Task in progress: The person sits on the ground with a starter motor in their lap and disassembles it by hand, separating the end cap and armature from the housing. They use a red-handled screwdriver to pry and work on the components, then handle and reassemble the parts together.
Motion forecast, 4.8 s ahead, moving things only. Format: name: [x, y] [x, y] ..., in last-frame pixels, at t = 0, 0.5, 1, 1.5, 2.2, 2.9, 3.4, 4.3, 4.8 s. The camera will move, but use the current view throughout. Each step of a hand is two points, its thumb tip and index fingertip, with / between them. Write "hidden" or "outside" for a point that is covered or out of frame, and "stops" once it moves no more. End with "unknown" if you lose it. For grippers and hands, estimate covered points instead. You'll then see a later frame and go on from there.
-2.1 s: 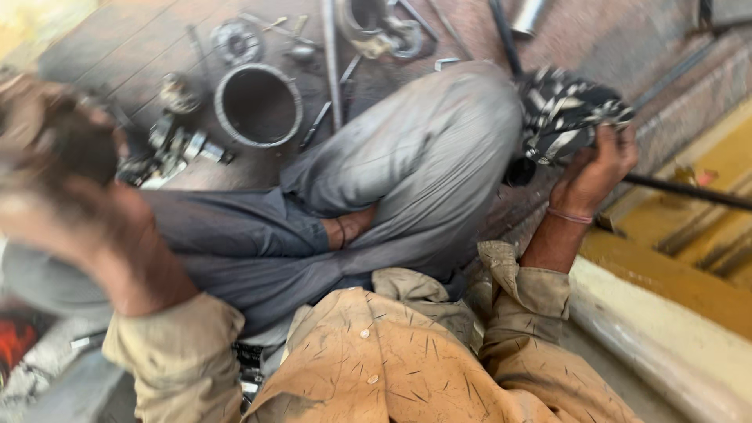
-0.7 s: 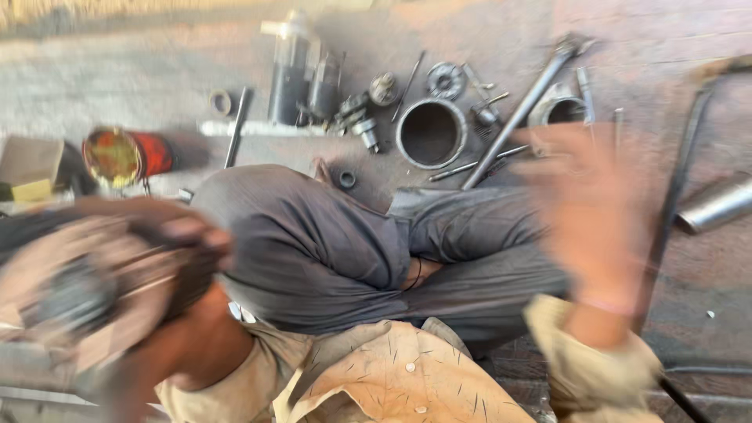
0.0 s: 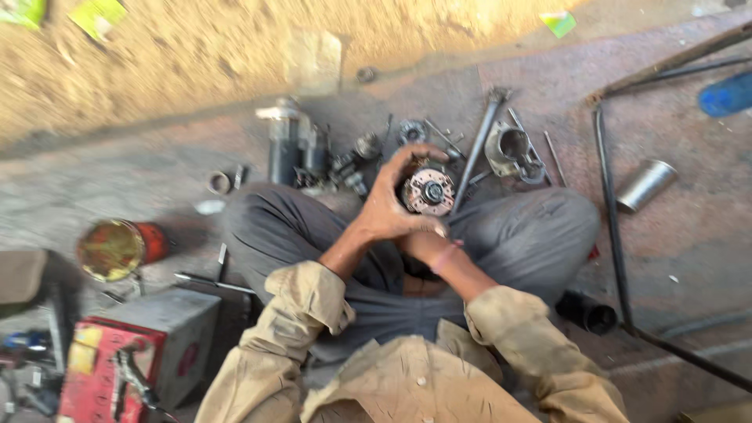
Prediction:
starter motor armature: [429, 193] [431, 212] [432, 220] [435, 226] [430, 229] [428, 230] [428, 230] [424, 207] [432, 207]
brush holder plate with copper leads: [430, 193] [439, 211] [447, 217] [450, 224] [448, 226] [448, 231] [451, 231] [445, 199] [447, 194]
short silver metal sleeve: hidden [461, 211] [463, 217] [467, 225] [461, 229] [458, 234] [460, 233] hidden hidden
left hand: [445, 235]/[439, 155] [459, 256]/[450, 177] [468, 260]/[458, 178] [463, 265]/[459, 186] [462, 268]/[461, 193] [459, 271]/[462, 201] [460, 271]/[468, 203] [453, 236]/[458, 180] [462, 242]/[461, 171]
right hand: [395, 220]/[389, 211] [471, 222]/[475, 201] [465, 233]/[467, 197] [474, 245]/[472, 208] [472, 248]/[463, 215] [467, 251]/[461, 223] [467, 255]/[463, 225] [446, 222]/[454, 198] [452, 210]/[461, 193]

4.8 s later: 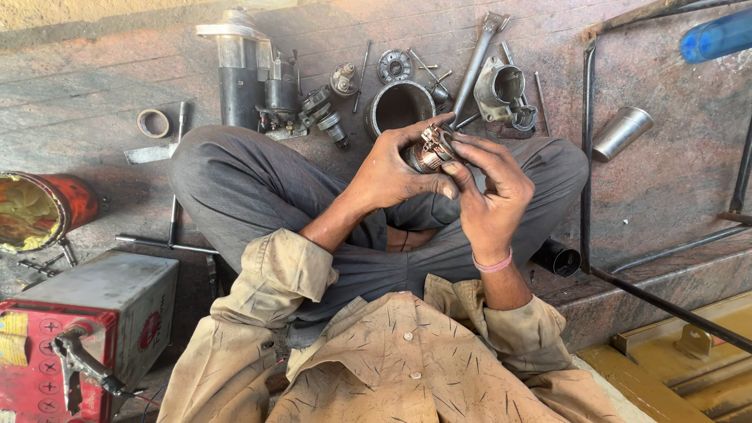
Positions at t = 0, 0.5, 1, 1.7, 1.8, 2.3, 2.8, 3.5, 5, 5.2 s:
starter motor armature: [421, 157] [423, 156] [419, 176] [418, 176] [418, 172] [392, 148] [394, 149] [399, 155] stops
brush holder plate with copper leads: [439, 143] [444, 142] [443, 142] [452, 140] [459, 137] [495, 132] [470, 147] [452, 160] [448, 154] [546, 99]
short silver metal sleeve: hidden hidden hidden [457, 145] [458, 141] [493, 131] [472, 146] [450, 161] hidden hidden
left hand: [454, 196]/[453, 116] [456, 189]/[454, 115] [433, 149]/[454, 117] [433, 136]/[453, 129] [422, 127]/[452, 125] [413, 133]/[425, 121] [415, 132]/[424, 121] [428, 156]/[427, 147] [405, 118]/[429, 141] [386, 102]/[429, 135]
right hand: [445, 162]/[457, 143] [453, 158]/[463, 141] [443, 162]/[456, 143] [463, 146]/[467, 132] [475, 138]/[474, 127] [526, 129]/[503, 123] [501, 140]/[479, 136] [485, 154]/[466, 146] [481, 147]/[461, 144] [576, 103]/[563, 100]

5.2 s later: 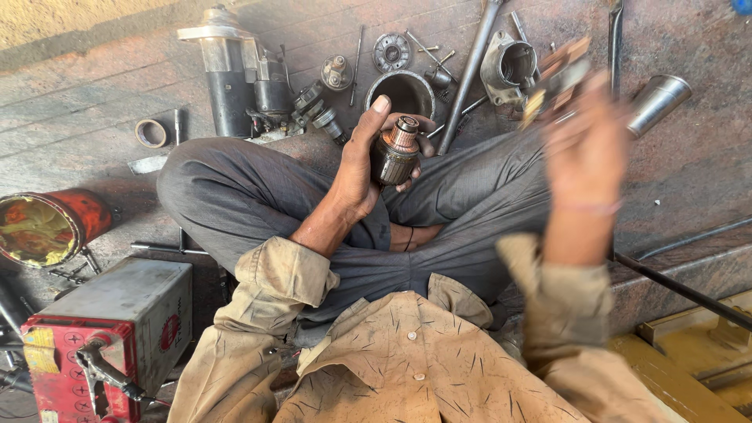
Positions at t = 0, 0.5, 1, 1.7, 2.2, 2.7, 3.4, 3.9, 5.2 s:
starter motor armature: [397, 153] [395, 144] [395, 130] [337, 102] [341, 102] [366, 101] [372, 118] [382, 120] [387, 121]
brush holder plate with copper leads: [559, 80] [578, 26] [570, 22] [568, 30] stops
black and white patterned rag: hidden hidden hidden hidden hidden [621, 185] [500, 145] [498, 143] [518, 160]
left hand: [379, 98]/[429, 128] [375, 93]/[423, 114] [371, 85]/[416, 104] [315, 80]/[341, 71] [332, 83]/[349, 78] [362, 92]/[369, 75] [357, 94]/[365, 76] [355, 103]/[363, 94] [360, 77]/[400, 98]
right hand: [596, 80]/[582, 76] outside/[612, 5] [579, 2]/outside [664, 181]/[657, 178] [544, 177]/[559, 165] [673, 197]/[662, 203] [358, 141]/[362, 124] [469, 105]/[466, 90] [451, 116]/[460, 101]

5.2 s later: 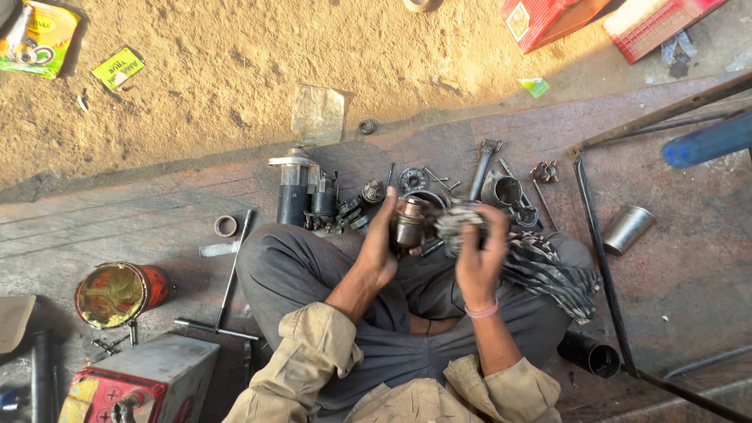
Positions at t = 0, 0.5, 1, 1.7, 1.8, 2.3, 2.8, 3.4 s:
starter motor armature: [409, 226] [416, 243] [406, 242] [384, 226] [389, 227] [390, 233] [370, 247] [388, 234]
black and white patterned rag: [517, 253] [524, 243] [664, 345] [624, 315] stops
left hand: [390, 192]/[419, 209] [389, 203]/[429, 220] [392, 202]/[419, 218] [397, 210]/[392, 212] [399, 211]/[395, 214] [403, 219]/[397, 220] [380, 231]/[370, 230] [408, 231]/[395, 227]
right hand: [460, 221]/[467, 211] [563, 213]/[567, 210] [681, 313]/[697, 311] [530, 243]/[542, 225] [520, 269]/[532, 251] [504, 290]/[516, 272] [486, 280]/[499, 263] [524, 238]/[528, 230]

